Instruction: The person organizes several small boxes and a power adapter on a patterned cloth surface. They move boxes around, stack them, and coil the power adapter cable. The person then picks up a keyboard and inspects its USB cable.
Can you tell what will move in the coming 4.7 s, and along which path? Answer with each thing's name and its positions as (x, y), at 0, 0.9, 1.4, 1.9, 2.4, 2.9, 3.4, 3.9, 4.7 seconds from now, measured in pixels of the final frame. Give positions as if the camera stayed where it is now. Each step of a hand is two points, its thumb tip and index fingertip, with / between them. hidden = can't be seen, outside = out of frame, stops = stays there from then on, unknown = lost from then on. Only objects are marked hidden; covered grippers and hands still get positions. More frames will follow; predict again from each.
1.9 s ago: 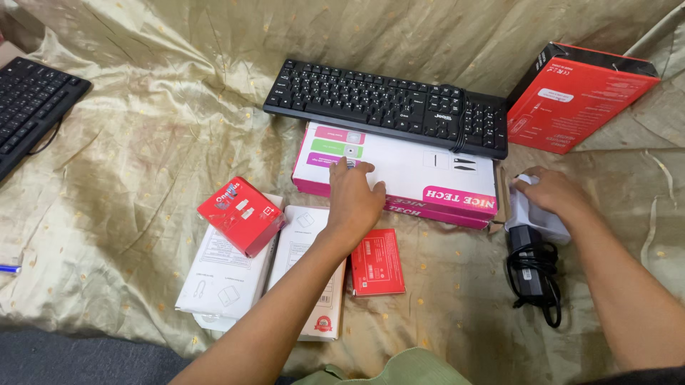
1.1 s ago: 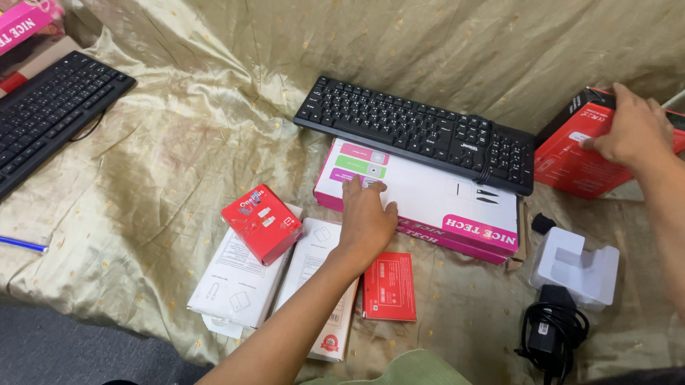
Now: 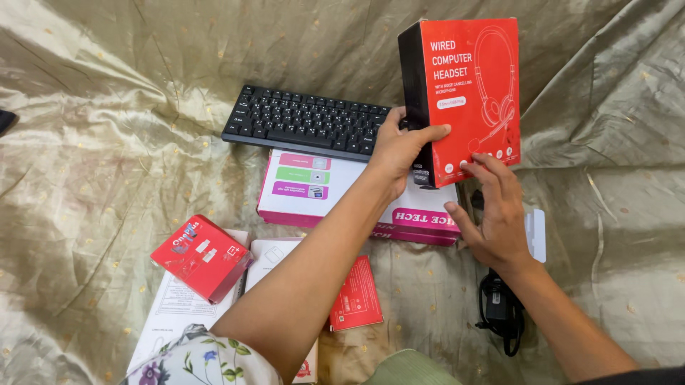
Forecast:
red wired headset box: (462, 102) (581, 120) (535, 117) (526, 112) (532, 115) (524, 108) (502, 107) (512, 112) (511, 118)
small red OnePlus box with tape patches: (202, 258) (202, 258) (202, 258) (202, 258) (202, 258) (202, 258) (202, 258) (202, 258) (221, 261)
left hand: (445, 129)/(424, 112) (471, 172)/(448, 151) (417, 189)/(405, 178) (423, 192)/(417, 182) (420, 197)/(415, 188) (395, 202)/(389, 192) (367, 211)/(363, 197) (327, 203)/(330, 183) (231, 260)/(149, 255)
right hand: (449, 206)/(470, 167) (634, 113)/(646, 98) (576, 99)/(568, 94) (575, 92)/(555, 93) (558, 98)/(554, 115) (565, 66)/(530, 84) (539, 94)/(512, 93) (546, 87)/(516, 92) (536, 82)/(513, 92)

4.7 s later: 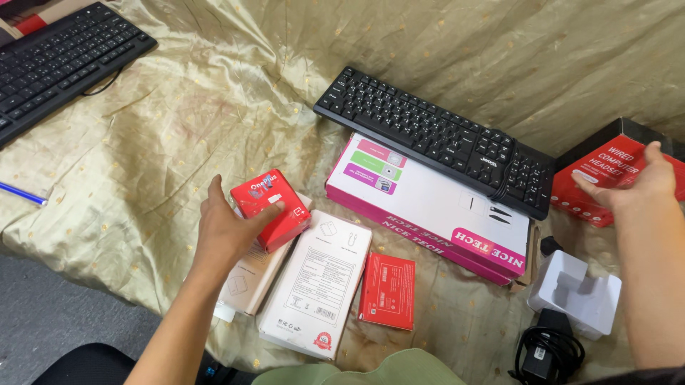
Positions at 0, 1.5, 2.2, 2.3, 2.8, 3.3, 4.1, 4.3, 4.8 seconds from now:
red wired headset box: (612, 171) (649, 179) stops
white 65W charger box: (252, 273) (268, 228) (416, 146) (436, 151) (476, 168) (684, 175) (573, 159) (554, 158) (605, 206)
small red OnePlus box with tape patches: (271, 209) (286, 128) stops
left hand: (280, 211)/(213, 181) (269, 206)/(252, 222) (405, 131)/(444, 145) (416, 141)/(454, 154) (449, 171)/(480, 195) (420, 186)/(431, 202) (567, 193)/(518, 168) (554, 173)/(517, 155) (596, 208)/(575, 154)
right hand: (660, 141)/(625, 145) (356, 263)/(372, 237) (475, 164)/(449, 170) (489, 170)/(478, 169) (527, 174)/(500, 176) outside (582, 202)/(548, 185) (544, 210)/(506, 216) (614, 232)/(614, 202)

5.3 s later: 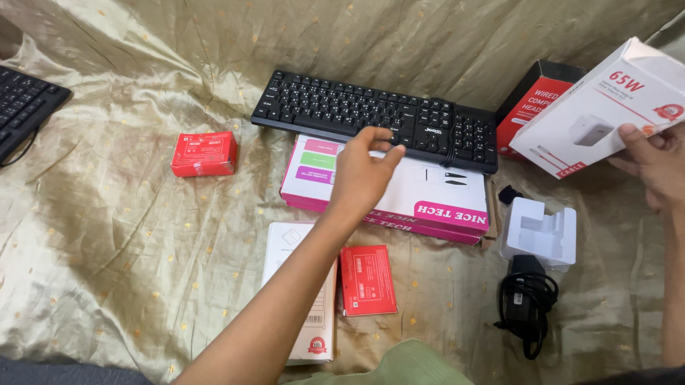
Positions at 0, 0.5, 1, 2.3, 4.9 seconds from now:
white 65W charger box: (599, 112) (555, 132) (543, 134) (558, 143) (552, 137)
white 65W charger box: (304, 291) (304, 291) (289, 298) (291, 290) (668, 155)
left hand: (401, 150)/(387, 134) (267, 212)/(257, 205) (292, 286)/(238, 257) (299, 280)/(271, 290) (449, 223)/(444, 214)
right hand: (622, 127)/(627, 118) (575, 141)/(575, 136) (558, 153)/(560, 150) (556, 174)/(571, 165) (677, 129)/outside

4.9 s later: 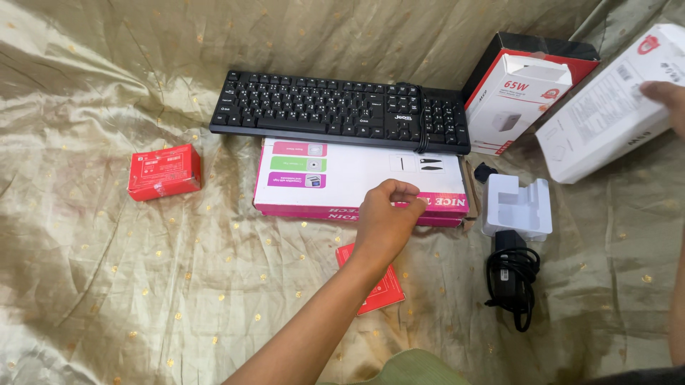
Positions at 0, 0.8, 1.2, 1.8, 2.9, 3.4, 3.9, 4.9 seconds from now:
white 65W charger box: (612, 107) (557, 120) (553, 122) stops
small red OnePlus box: (375, 283) (375, 283) (375, 283) (375, 283) (375, 283) (375, 283) (361, 280) (391, 248)
white plastic packaging tray: (518, 206) (518, 206) (518, 206) (509, 190) (126, 219) (91, 249) stops
left hand: (421, 203)/(415, 194) (393, 235)/(388, 229) (370, 246)/(365, 235) (345, 245)/(332, 225) (160, 228)/(172, 231) (361, 304)/(318, 261) (387, 313)/(339, 260) (393, 249)/(372, 224)
right hand: (616, 80)/(657, 71) (549, 132)/(644, 97) (537, 158)/(633, 128) (488, 201)/(518, 183) (413, 239)/(432, 196) (415, 244)/(435, 199) (426, 260)/(443, 220) (419, 256)/(422, 227)

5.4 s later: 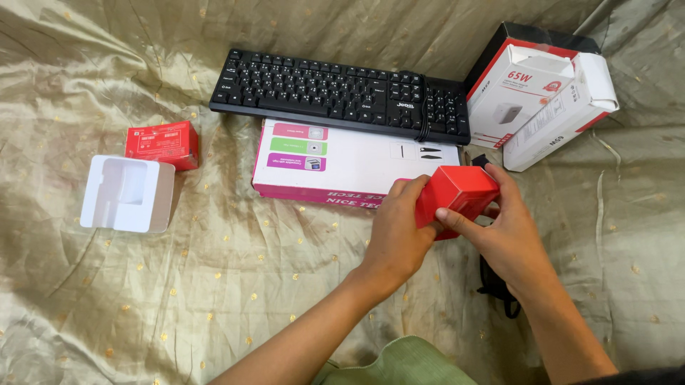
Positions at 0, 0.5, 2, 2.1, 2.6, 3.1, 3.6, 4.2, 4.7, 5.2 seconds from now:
small red OnePlus box with tape patches: (163, 144) (163, 144) (375, 117) (374, 122) (346, 141) (349, 153) (348, 162) (369, 166) (354, 173) (355, 172)
small red OnePlus box: (458, 196) (423, 180) (487, 161) (483, 160) (492, 153) (504, 168) (492, 143) (494, 128) (496, 124) (488, 128)
left hand: (438, 223)/(426, 176) (315, 147)/(303, 138) (322, 108)/(363, 106) (321, 107)/(364, 109) (316, 132)/(337, 132) (319, 142)/(340, 145) (321, 151)/(337, 155) (342, 155)/(354, 159) (329, 162)/(342, 166) (329, 161)/(342, 165)
right hand: (444, 212)/(487, 166) (438, 184)/(431, 188) (490, 169)/(454, 168) (498, 165)/(452, 165) (511, 168)/(470, 159) (512, 163)/(510, 168) (501, 146)/(506, 150) (500, 133)/(504, 139) (495, 138)/(500, 137) (525, 147)/(540, 151)

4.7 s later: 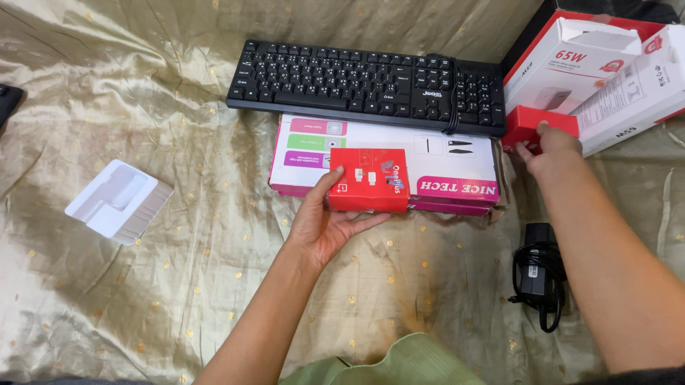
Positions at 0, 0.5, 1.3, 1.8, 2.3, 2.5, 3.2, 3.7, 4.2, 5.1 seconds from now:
white 65W charger box: (634, 94) (634, 94) (627, 93) (647, 84) stops
small red OnePlus box with tape patches: (368, 180) (369, 179) (394, 169) (466, 130) (514, 132) (514, 156) (563, 118) (557, 95) (560, 98) (583, 102)
small red OnePlus box: (538, 128) (531, 140) stops
left hand: (341, 168)/(358, 168) (341, 167)/(358, 167) (365, 162)/(377, 164) (443, 139)/(436, 114) (497, 161)/(490, 110) (515, 169)/(491, 138) (498, 155)/(466, 142) (471, 171)/(455, 160) (460, 174)/(452, 168) (516, 258)/(506, 249)
right hand: (541, 124)/(547, 123) (578, 134)/(597, 138) (570, 139)/(608, 132) (574, 139)/(615, 128) (592, 123)/(556, 114) (558, 140)/(544, 131) (585, 132)/(605, 101) (588, 109)/(598, 70) (579, 119)/(623, 65) (608, 264)/(614, 249)

